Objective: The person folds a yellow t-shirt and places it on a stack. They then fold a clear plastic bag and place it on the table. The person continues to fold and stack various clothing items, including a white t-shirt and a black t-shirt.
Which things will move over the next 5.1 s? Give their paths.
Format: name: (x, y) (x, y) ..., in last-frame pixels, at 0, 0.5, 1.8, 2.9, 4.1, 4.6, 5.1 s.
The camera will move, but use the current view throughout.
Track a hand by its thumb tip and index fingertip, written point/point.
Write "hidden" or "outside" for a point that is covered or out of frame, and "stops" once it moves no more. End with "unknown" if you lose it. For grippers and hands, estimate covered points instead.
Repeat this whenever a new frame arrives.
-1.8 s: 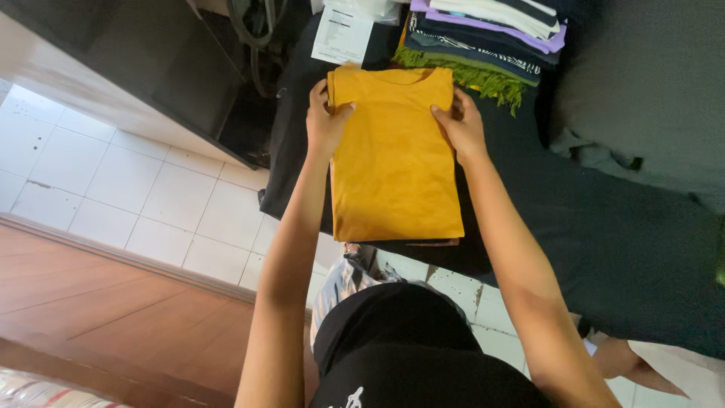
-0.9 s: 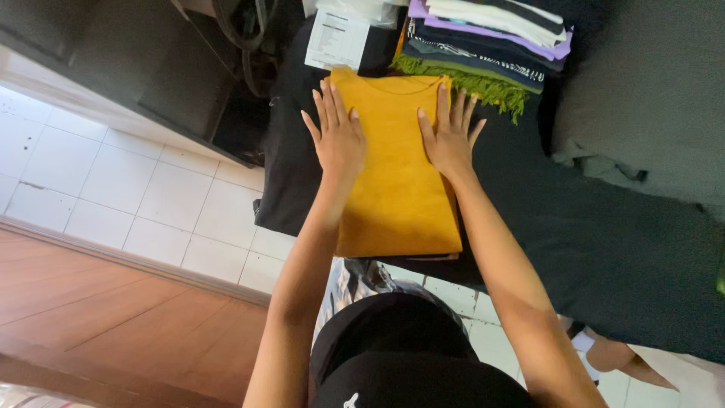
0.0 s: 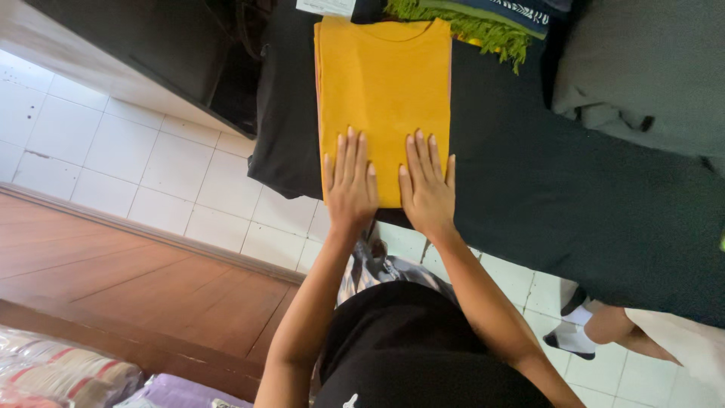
stack of folded clothes with yellow t-shirt: (384, 113) (391, 134) (337, 94) (351, 90) stops
left hand: (369, 165)/(360, 134) (337, 127)/(322, 125) (296, 115)/(283, 107) (371, 106)/(373, 67) outside outside (438, 32)/(435, 16)
right hand: (404, 169)/(412, 138) (430, 128)/(440, 121) (380, 118)/(413, 106) (372, 106)/(387, 73) outside outside (583, 31)/(613, 5)

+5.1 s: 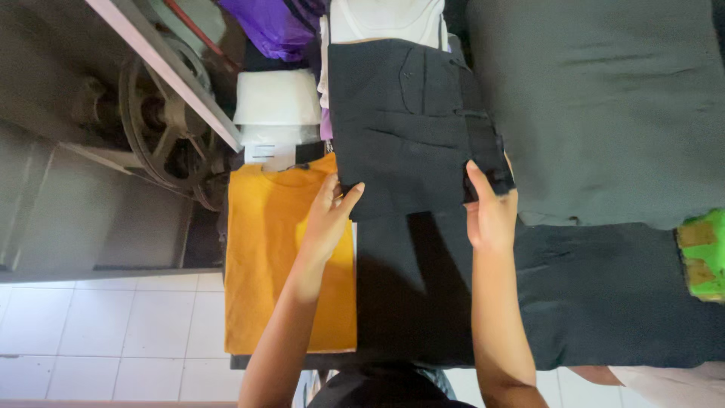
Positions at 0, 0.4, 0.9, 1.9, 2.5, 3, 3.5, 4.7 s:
folded black shorts: (415, 129) (428, 229) (422, 266) stops
folded white tank top with black garment: (385, 19) (385, 19) (385, 19) (385, 19) (385, 19) (385, 19) (379, 49) (386, 39)
left hand: (360, 187)/(354, 171) (380, 279)/(362, 261) (384, 305)/(363, 287) (409, 248)/(396, 216) (352, 149)/(361, 136) (342, 143)/(353, 134) (341, 141)/(345, 124) (361, 59)/(362, 58)
right hand: (473, 169)/(488, 142) (476, 266)/(494, 244) (470, 295)/(493, 284) (423, 239)/(439, 203) (378, 118)/(374, 94) (378, 130)/(376, 102) (404, 87)/(402, 87) (450, 88)/(414, 82)

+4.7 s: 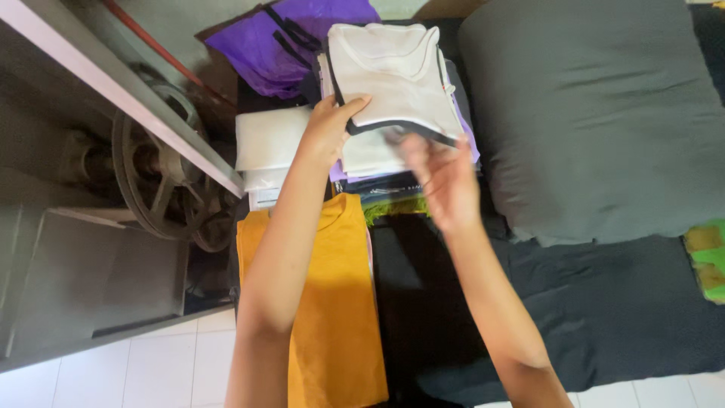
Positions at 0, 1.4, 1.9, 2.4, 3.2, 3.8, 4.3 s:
folded white tank top with black garment: (392, 82) (320, 281) (313, 291) (313, 290) (316, 297) stops
left hand: (366, 103)/(366, 98) (253, 378)/(232, 325) (266, 352)/(255, 330) (263, 351)/(255, 330) (299, 271)/(284, 243) (296, 275)/(283, 246) (319, 257)/(309, 227)
right hand: (465, 138)/(424, 128) (388, 332)/(392, 283) (368, 343)/(374, 318) (366, 338)/(373, 316) (315, 273)/(313, 242) (320, 273)/(342, 235) (350, 243)/(357, 210)

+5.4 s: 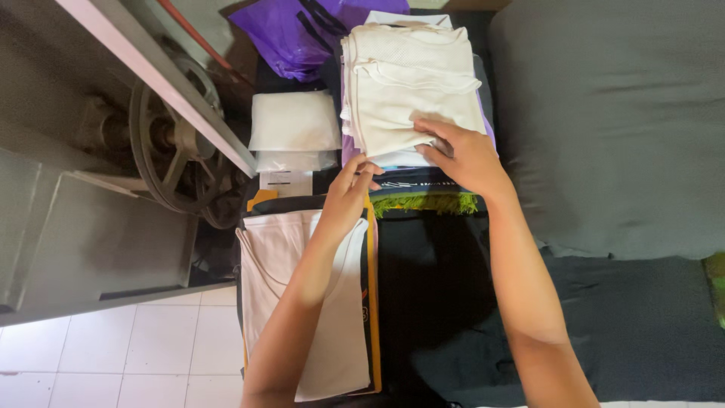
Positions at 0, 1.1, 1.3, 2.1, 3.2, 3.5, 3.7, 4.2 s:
folded cream t-shirt: (413, 93) (419, 85) (428, 84) (439, 152) (366, 233) (325, 299) (320, 284) (332, 282)
left hand: (372, 169)/(374, 158) (441, 177)/(454, 172) (448, 166)/(464, 161) (384, 204)/(379, 179) (303, 210)/(310, 206) (262, 306)/(258, 282) (262, 302)/(252, 282) (267, 241)/(268, 230)
right hand: (421, 152)/(419, 122) (493, 126)/(496, 143) (508, 113)/(510, 129) (498, 192)/(484, 179) (423, 218)/(413, 197) (375, 296)/(369, 276) (369, 289)/(371, 271) (375, 250)/(370, 231)

